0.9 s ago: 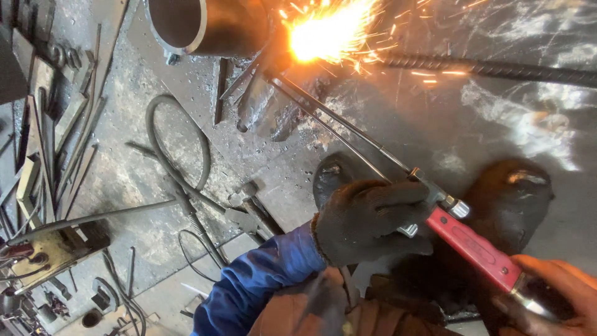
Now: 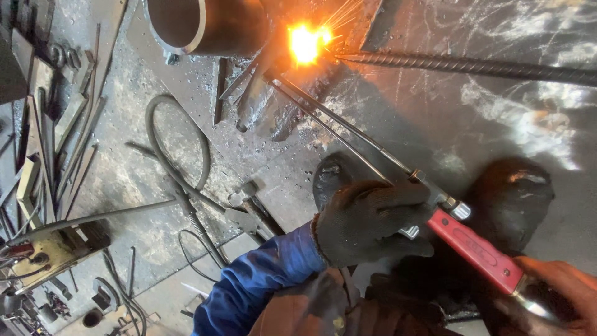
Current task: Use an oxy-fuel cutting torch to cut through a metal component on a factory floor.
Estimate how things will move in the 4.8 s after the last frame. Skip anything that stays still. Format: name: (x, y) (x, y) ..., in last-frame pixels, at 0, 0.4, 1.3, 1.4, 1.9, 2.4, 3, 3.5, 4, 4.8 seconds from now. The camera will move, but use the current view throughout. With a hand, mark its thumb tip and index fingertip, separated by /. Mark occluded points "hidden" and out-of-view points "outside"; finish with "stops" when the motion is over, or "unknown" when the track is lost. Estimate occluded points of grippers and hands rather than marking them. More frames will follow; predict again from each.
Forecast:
right hand: (508, 314)/(519, 263) (509, 318)/(516, 264) (509, 318)/(520, 264) (513, 322)/(522, 265) (510, 320)/(521, 265) (514, 324)/(517, 263) (511, 328)/(517, 266) (523, 329)/(517, 266) (507, 327)/(518, 269) (509, 325)/(517, 268)

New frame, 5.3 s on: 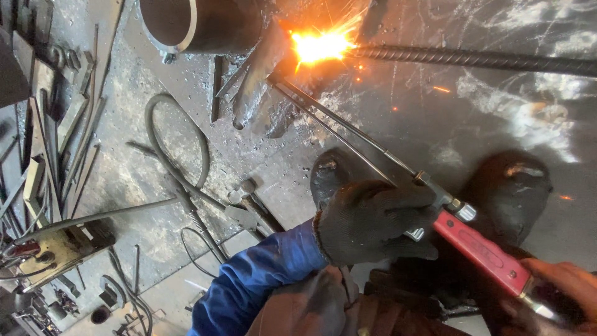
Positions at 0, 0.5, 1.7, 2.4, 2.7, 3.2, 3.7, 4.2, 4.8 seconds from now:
right hand: (512, 317)/(527, 263) (515, 326)/(520, 264) (517, 324)/(530, 269) (519, 325)/(524, 268) (522, 335)/(528, 268) (522, 327)/(525, 270) (539, 326)/(531, 269) (525, 329)/(531, 271) (528, 330)/(520, 274)

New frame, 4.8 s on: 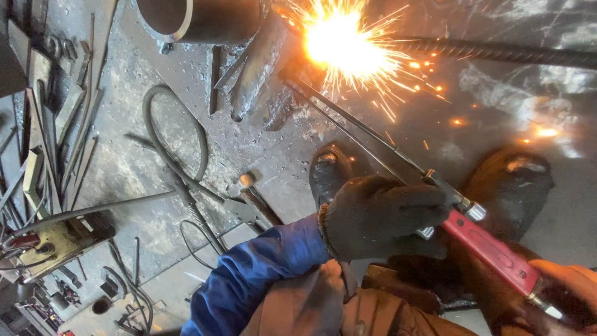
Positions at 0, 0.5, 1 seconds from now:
left hand: (432, 248)/(439, 213) (435, 249)/(439, 214) (421, 241)/(441, 209)
right hand: (524, 324)/(517, 268) (540, 325)/(519, 279) (534, 314)/(524, 253)

